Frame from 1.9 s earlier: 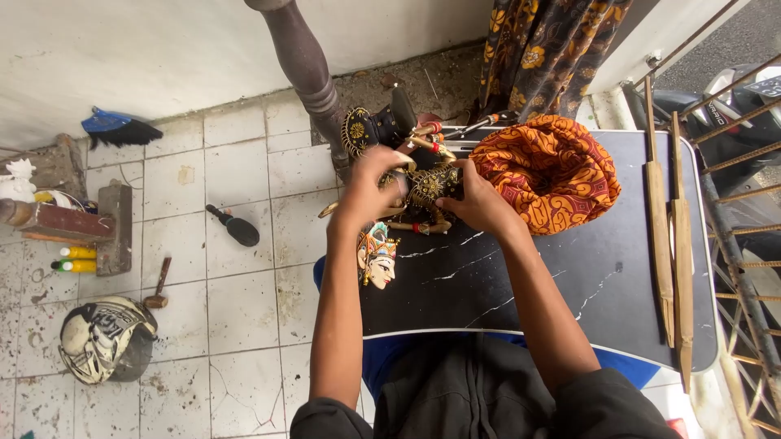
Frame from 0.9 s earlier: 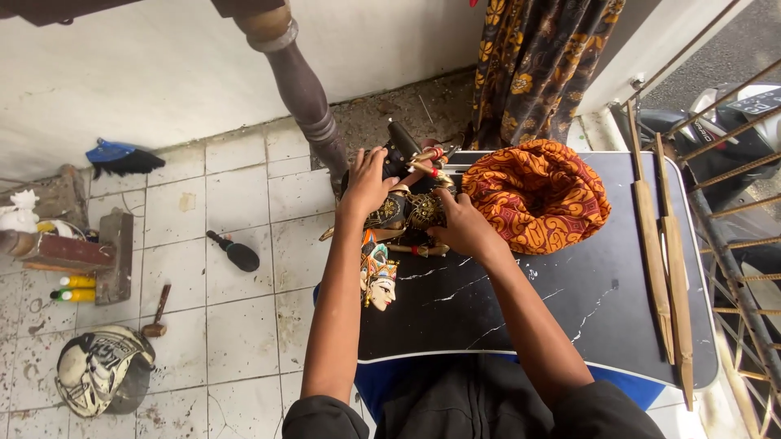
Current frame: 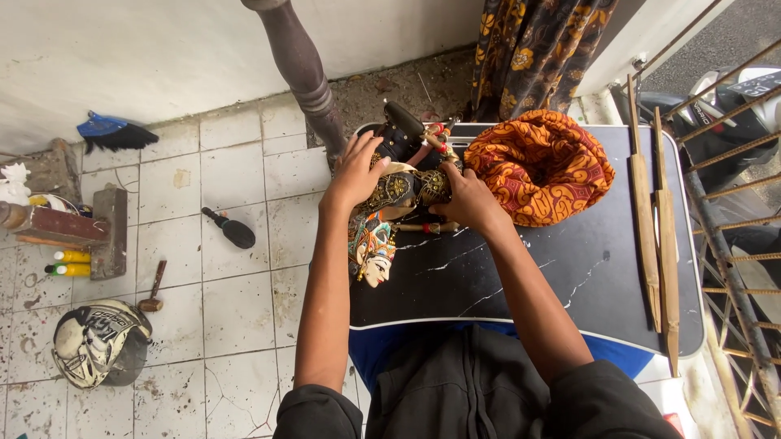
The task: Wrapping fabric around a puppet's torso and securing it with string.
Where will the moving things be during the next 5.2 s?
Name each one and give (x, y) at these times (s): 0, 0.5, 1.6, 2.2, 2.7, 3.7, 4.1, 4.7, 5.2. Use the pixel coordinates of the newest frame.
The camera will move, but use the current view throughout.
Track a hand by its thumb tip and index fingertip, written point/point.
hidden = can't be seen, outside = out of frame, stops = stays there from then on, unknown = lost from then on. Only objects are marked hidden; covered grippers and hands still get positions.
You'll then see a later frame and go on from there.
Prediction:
wooden puppet torso with black and gold vest: (415, 189) (421, 191) (449, 178) (461, 164) (470, 155) (485, 151) (505, 153) (517, 153) (543, 151)
left hand: (389, 158)/(382, 139) (423, 206)/(410, 167) (436, 200)/(445, 157) (462, 198)/(455, 146) (467, 189)/(458, 144) (495, 189)/(465, 142) (496, 199)/(477, 151) (494, 180)/(453, 134) (520, 176)/(479, 85)
right hand: (432, 211)/(443, 168) (437, 214)/(445, 176) (459, 205)/(461, 160) (481, 198)/(466, 154) (501, 186)/(481, 131) (491, 178)/(520, 116) (514, 177)/(542, 112) (528, 183)/(551, 114) (553, 177)/(582, 104)

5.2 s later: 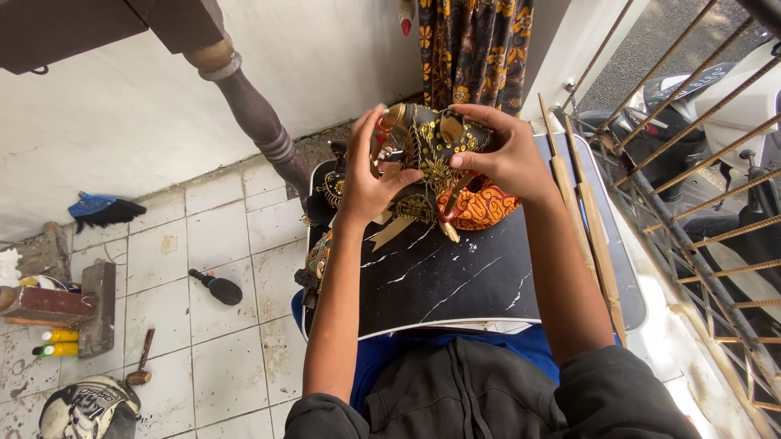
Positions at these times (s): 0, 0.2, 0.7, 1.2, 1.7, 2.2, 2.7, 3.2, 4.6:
wooden puppet torso with black and gold vest: (434, 149) (446, 136) (473, 104) (525, 73) (526, 119) (541, 121) (511, 121) (487, 112) (568, 56)
left hand: (423, 172)/(377, 106) (426, 160)/(385, 108) (451, 146)/(399, 73) (489, 113)/(450, 97) (469, 128)/(479, 103) (475, 132)/(476, 107) (466, 123)/(458, 97) (473, 110)/(461, 87) (434, 71)/(436, 72)
right hand: (443, 167)/(453, 108) (463, 151)/(479, 95) (492, 126)/(496, 56) (542, 108)/(581, 26) (537, 146)/(583, 92) (585, 144)/(613, 106) (544, 140)/(559, 108) (511, 128)/(515, 88) (550, 73)/(602, 15)

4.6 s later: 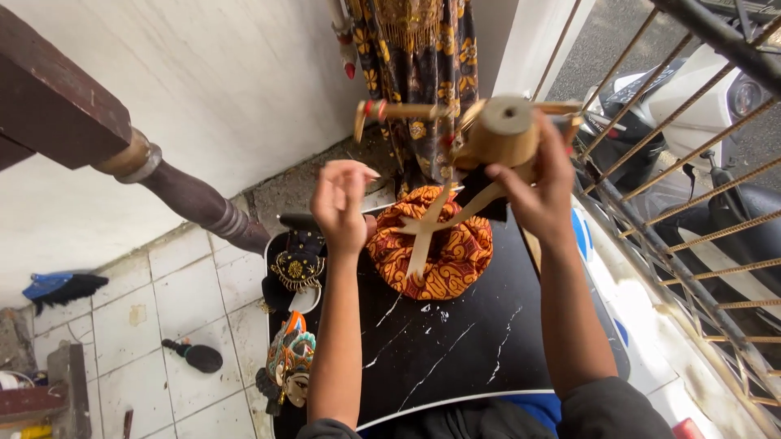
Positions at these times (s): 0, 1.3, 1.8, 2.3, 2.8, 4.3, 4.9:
wooden puppet torso with black and gold vest: (500, 146) (471, 152) (450, 172) (451, 175) (424, 208) (433, 223) hidden
orange batik fabric skirt: (431, 244) (383, 200) (359, 195) (332, 175) (374, 158) (400, 174) (388, 159)
left hand: (361, 173)/(365, 170) (354, 181)/(353, 179) (319, 187)/(318, 188) (293, 167)/(291, 170) (353, 148)/(352, 156) (412, 215)/(416, 199) (390, 191)/(387, 168)
right hand: (486, 164)/(529, 104) (455, 171)/(499, 116) (438, 189)/(473, 134) (442, 196)/(467, 143) (418, 232)/(433, 179) (404, 223)/(425, 199) (400, 196)/(404, 173)

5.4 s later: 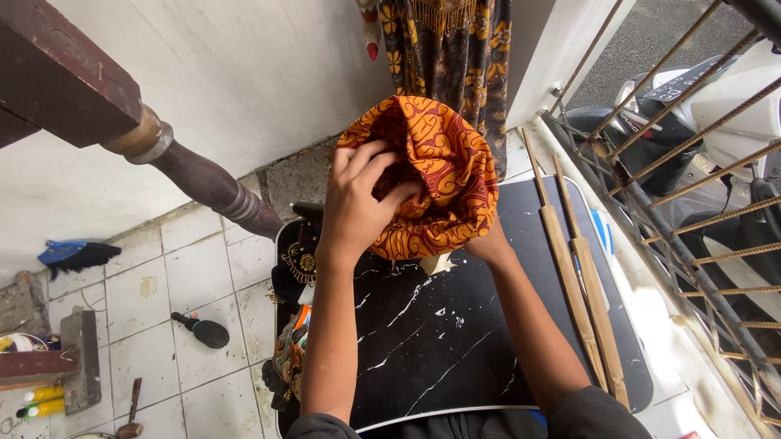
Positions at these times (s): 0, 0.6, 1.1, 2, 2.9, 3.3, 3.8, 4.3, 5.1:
wooden puppet torso with black and gold vest: hidden (410, 180) (414, 184) (425, 173) (422, 184) (431, 187) (427, 196) (423, 197) (433, 203)
orange batik fabric skirt: (421, 177) (431, 184) (439, 189) (447, 192) (441, 197) (437, 203) (427, 220) (419, 226) (421, 235)
left hand: (421, 188)/(396, 160) (426, 190)/(414, 161) (435, 199)/(420, 160) (407, 176)/(421, 161) (435, 206)/(419, 168) (439, 211)/(426, 179) (439, 215)/(412, 187) (431, 213)/(400, 191) (437, 218)/(407, 194)
right hand: (454, 218)/(456, 202) (477, 234)/(477, 215) (484, 238)/(481, 218) (498, 250)/(490, 230) (492, 252)/(476, 220) (476, 215)/(467, 190) (445, 218)/(448, 175) (450, 221)/(455, 187) (441, 240)/(448, 177)

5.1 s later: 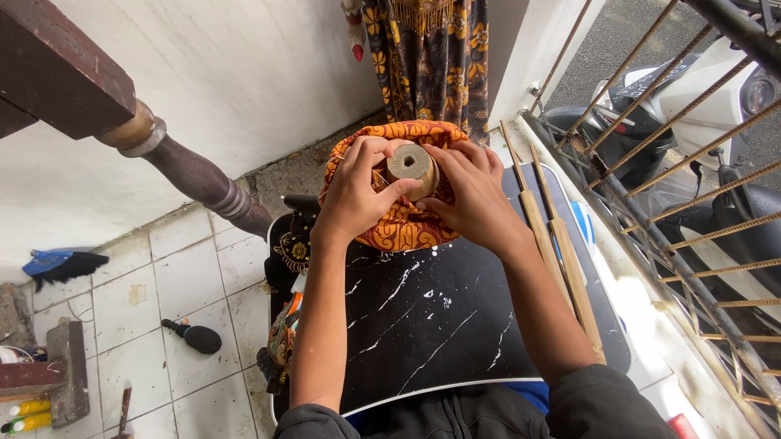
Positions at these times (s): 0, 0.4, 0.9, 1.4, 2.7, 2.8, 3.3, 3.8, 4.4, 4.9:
wooden puppet torso with black and gold vest: (412, 171) (427, 177) (460, 167) (456, 176) (447, 168) (444, 167) (432, 173) stops
orange batik fabric skirt: (403, 201) (419, 204) (439, 192) (438, 202) (429, 189) (425, 187) (416, 190) (419, 183) stops
left hand: (416, 182)/(388, 160) (434, 198)/(413, 150) (420, 184)/(404, 164) (442, 209)/(429, 172) (414, 186)/(417, 174) (407, 182)/(406, 175) (388, 181)/(393, 173) (399, 178)/(403, 161) (406, 184)/(410, 167) (403, 191)/(405, 168)
right hand: (423, 208)/(426, 148) (417, 202)/(427, 148) (440, 197)/(465, 135) (440, 204)/(461, 146) (433, 200)/(450, 142) (430, 198)/(448, 140) (424, 201)/(434, 148) stops

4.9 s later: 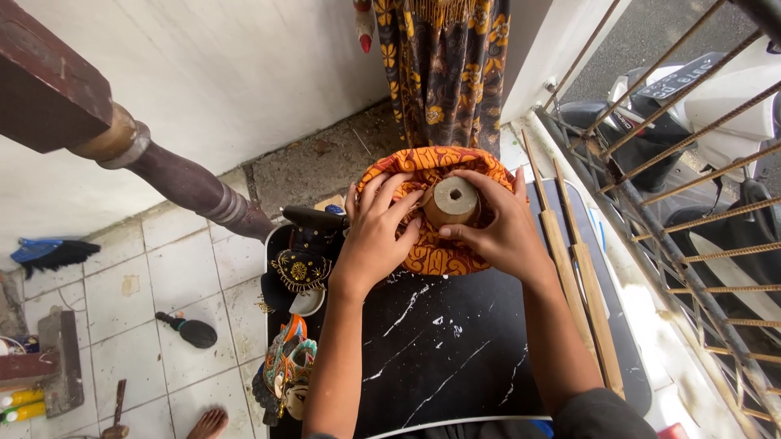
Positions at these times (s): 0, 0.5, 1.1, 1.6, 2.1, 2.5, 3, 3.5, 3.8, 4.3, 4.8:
wooden puppet torso with black and gold vest: (453, 202) (455, 213) (460, 221) (462, 232) (474, 225) (474, 230) (458, 244) (463, 236) (458, 235) (449, 240) (439, 236)
orange batik fabric skirt: (433, 216) (433, 225) (442, 233) (442, 244) (444, 242) (445, 252) (434, 264) (443, 255) (439, 245) (442, 265) (433, 257)
left hand: (417, 222)/(420, 195) (418, 229)/(423, 203) (431, 243)/(430, 210) (406, 243)/(402, 240) (393, 277)/(390, 282) (369, 254)/(367, 274) (371, 206)/(383, 217) (437, 262)/(439, 218) (455, 274)/(445, 212) (445, 258)/(446, 210) (434, 247)/(426, 218)
right hand: (438, 236)/(454, 175) (439, 245)/(456, 187) (441, 254)/(465, 192) (450, 266)/(469, 204) (459, 260)/(478, 198) (465, 265)/(479, 203) (441, 271)/(466, 222) (448, 260)/(459, 207) (442, 265)/(470, 188) (440, 278)/(485, 179) (449, 271)/(493, 177)

